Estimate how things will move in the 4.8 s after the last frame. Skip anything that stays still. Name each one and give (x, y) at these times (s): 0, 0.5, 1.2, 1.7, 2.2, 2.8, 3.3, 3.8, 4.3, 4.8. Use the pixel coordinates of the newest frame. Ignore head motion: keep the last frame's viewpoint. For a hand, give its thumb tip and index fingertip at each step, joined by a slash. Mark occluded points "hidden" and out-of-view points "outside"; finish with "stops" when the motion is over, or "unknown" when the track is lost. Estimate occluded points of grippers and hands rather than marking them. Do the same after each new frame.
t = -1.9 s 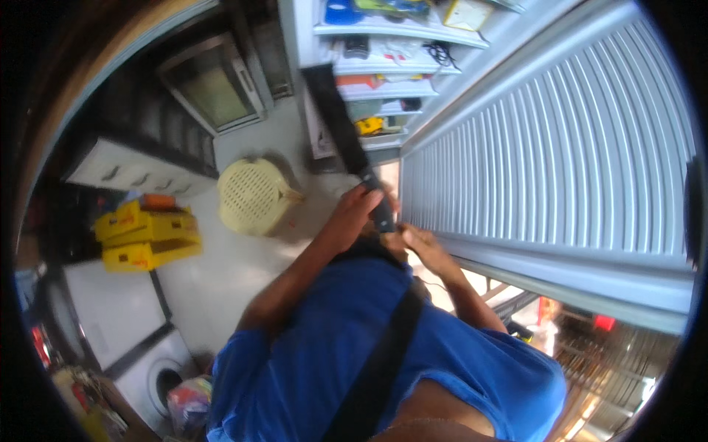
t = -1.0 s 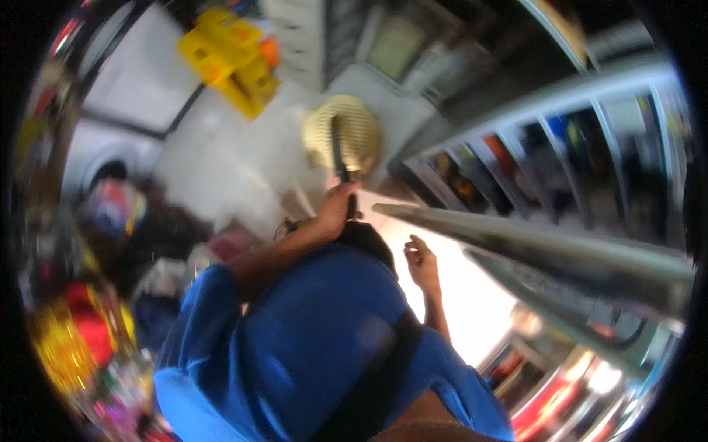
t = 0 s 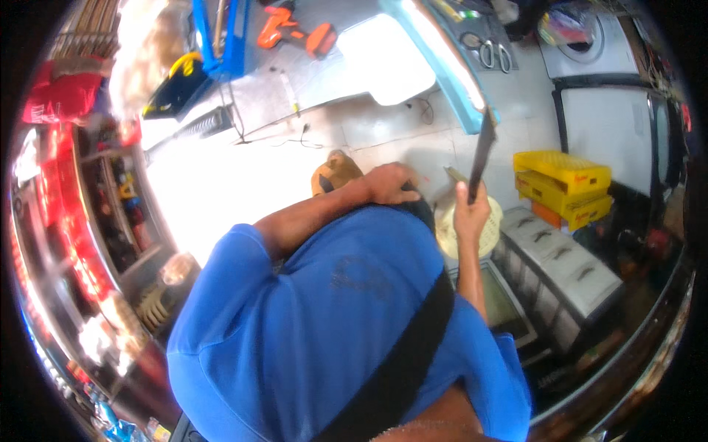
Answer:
black cleaver knife: (483, 149) (322, 63) (339, 49) (332, 52) (320, 62) (297, 64) (357, 8) (367, 31) stops
cream plastic stool: (467, 225) (467, 225) (469, 240) (471, 249) (394, 175) (342, 170) (338, 167) (338, 167) (338, 167) hidden
black chevron vent grille: (194, 127) (194, 127) (194, 127) (194, 127) (194, 127) (194, 127) (194, 127) (191, 138) (211, 128) (218, 132)
pen with yellow tape and string: (290, 91) (290, 91) (290, 91) (290, 91) (290, 91) (290, 91) (290, 91) (290, 91) (278, 61) (330, 83)
left hand: (415, 201)/(415, 187) (312, 202)/(310, 207) (454, 226)/(450, 226) (458, 233)/(452, 238) (372, 210)/(371, 214) (300, 219)/(304, 216) (234, 167)/(210, 159) (224, 134)/(215, 108) (252, 121)/(239, 95) (255, 126)/(243, 98)
right hand: (461, 187)/(472, 175) (348, 85)/(344, 54) (345, 64)/(334, 41) (345, 62)/(325, 41) (339, 74)/(329, 49) (327, 72)/(311, 48) (384, 30)/(381, 9) (318, 86)/(290, 84) (300, 61)/(292, 56) (344, 86)/(339, 94)

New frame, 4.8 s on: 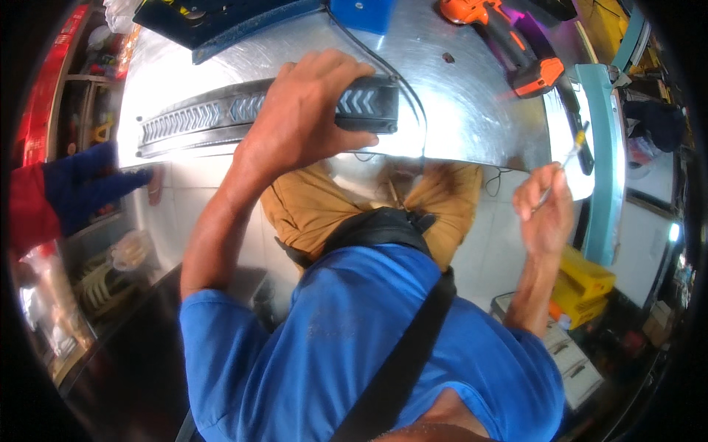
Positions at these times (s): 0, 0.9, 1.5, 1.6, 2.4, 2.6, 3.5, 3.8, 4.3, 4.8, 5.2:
pen with yellow tape and string: (564, 164) (482, 122) (478, 133) (480, 132) (473, 158) (489, 117) (474, 125) (469, 160) (456, 170) stops
left hand: (358, 136)/(366, 72) (355, 131)/(365, 68) (357, 139)/(363, 75) (359, 139)/(363, 75) (357, 140)/(365, 79) (362, 144)/(369, 80) (358, 143)/(371, 84) (362, 136)/(374, 78) (368, 133)/(374, 74) stops
right hand: (562, 173)/(543, 174) (435, 108)/(424, 92) (432, 110)/(419, 100) (434, 110)/(421, 101) (412, 128)/(417, 112) (437, 104)/(429, 90) (436, 127)/(423, 116) (422, 153)/(419, 138) (414, 157)/(414, 138) stops

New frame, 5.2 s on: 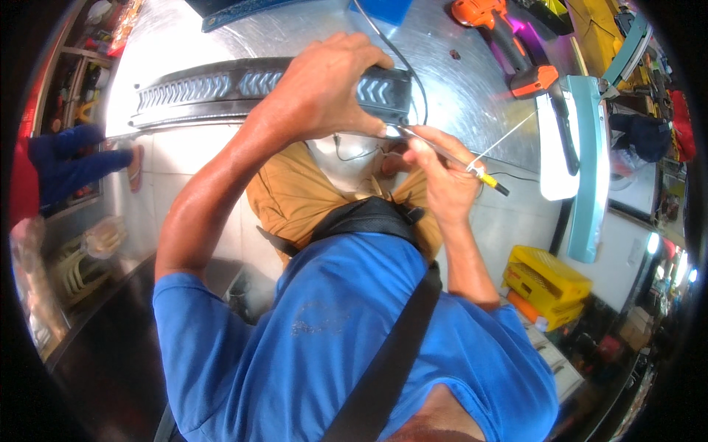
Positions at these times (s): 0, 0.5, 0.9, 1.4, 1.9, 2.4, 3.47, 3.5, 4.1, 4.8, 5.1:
black chevron vent grille: (265, 86) (264, 79) (258, 56) (256, 50) (246, 36) stops
pen with yellow tape and string: (454, 160) (458, 153) (467, 138) (467, 135) (451, 127) (450, 126) (456, 128) (456, 130) (451, 106) (443, 105) (444, 109)
light blue ribbed strip: hidden (227, 119) (227, 119) (255, 97) (242, 91) (241, 92) (242, 103) (241, 104) (235, 115) stops
left hand: (371, 118)/(385, 59) (372, 107)/(384, 50) (363, 94)/(368, 49) (360, 126)/(372, 64) (354, 134)/(360, 59) (356, 135)/(360, 63) (343, 146)/(354, 72) (339, 148)/(351, 74) (325, 152)/(344, 87) stops
right hand: (412, 145)/(414, 126) (413, 139)/(414, 123) (424, 130)/(422, 116) (423, 131)/(420, 118) (406, 121)/(401, 110) (400, 123)/(397, 111) (408, 131)/(405, 119) (410, 130)/(405, 119) (394, 98)/(396, 89) (385, 100)/(385, 91) (386, 103)/(386, 94)

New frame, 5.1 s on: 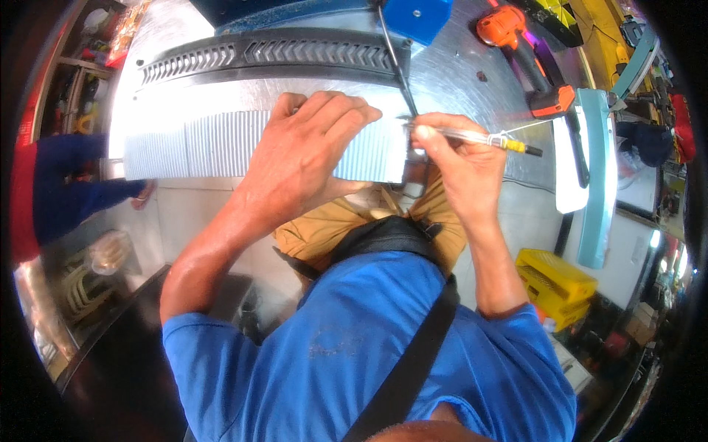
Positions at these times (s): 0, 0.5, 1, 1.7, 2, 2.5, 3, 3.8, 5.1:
pen with yellow tape and string: (476, 137) (475, 132) (476, 134) (478, 150) (477, 171) (474, 178) (474, 170) (487, 155) (440, 139)
light blue ribbed strip: (257, 144) (257, 142) (259, 143) (259, 142) (261, 138) (261, 137) (261, 137) (261, 120) (236, 130)
left hand: (354, 180)/(376, 115) (356, 181)/(376, 113) (356, 180)/(378, 114) (357, 177)/(379, 112) (357, 171)/(379, 107) (358, 170)/(377, 105) (357, 169)/(378, 104) (361, 169)/(384, 96) (309, 169)/(289, 152)
right hand: (419, 130)/(418, 120) (420, 127)/(418, 115) (420, 130)/(419, 119) (424, 148)/(422, 136) (423, 172)/(423, 161) (420, 173)/(418, 163) (418, 169)/(417, 159) (445, 150)/(432, 136) (404, 137)/(389, 131)

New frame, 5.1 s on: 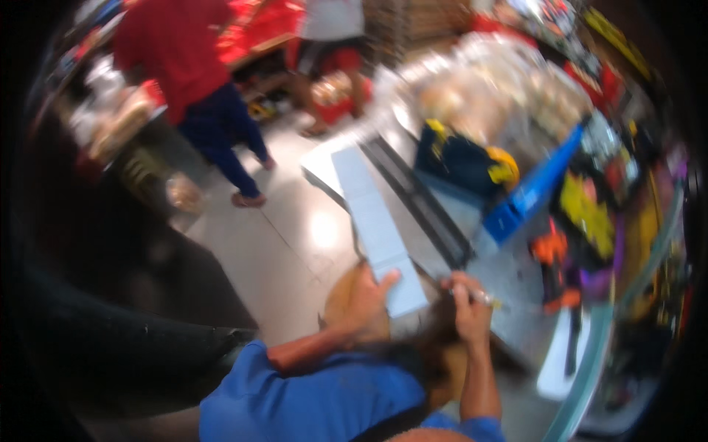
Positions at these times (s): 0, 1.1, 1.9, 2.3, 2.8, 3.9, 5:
pen with yellow tape and string: (476, 295) (517, 358) (486, 377) (482, 378) stops
light blue ribbed strip: (376, 227) (469, 299) (478, 301) (478, 306) (475, 311) stops
left hand: (396, 275)/(390, 262) (431, 346)/(436, 325) (473, 305)/(463, 313) (473, 309)/(465, 319) (473, 309)/(465, 321) (474, 311)/(467, 321) (463, 295)/(484, 326)
right hand: (458, 285)/(451, 278) (499, 345)/(500, 335) (464, 366)/(466, 357) (459, 365)/(462, 357) (459, 365)/(461, 359) (454, 367)/(458, 361) (455, 371)/(461, 362)

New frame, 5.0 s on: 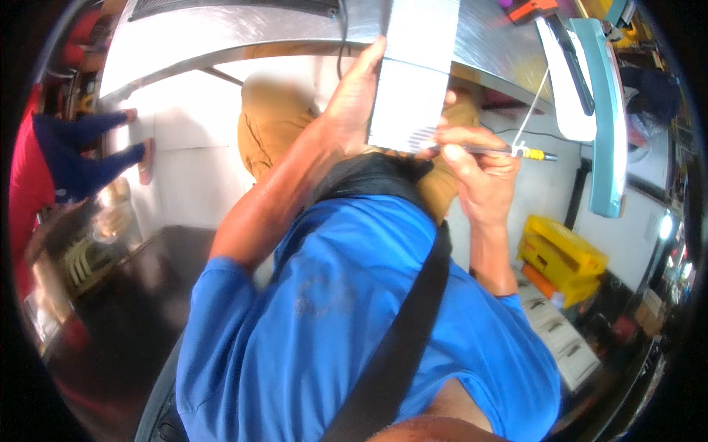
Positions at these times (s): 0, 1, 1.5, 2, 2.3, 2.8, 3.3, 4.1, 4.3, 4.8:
pen with yellow tape and string: (493, 151) (575, 85) (582, 110) outside outside outside outside outside (541, 6) (496, 77)
light blue ribbed strip: (418, 50) outside (354, 11) (403, 67) (402, 62) (403, 55) (403, 57) (405, 61) (408, 53) (398, 66)
right hand: (442, 150)/(441, 133) (541, 72)/(530, 52) (547, 87)/(538, 65) outside outside outside outside outside outside (455, 67)/(450, 57)

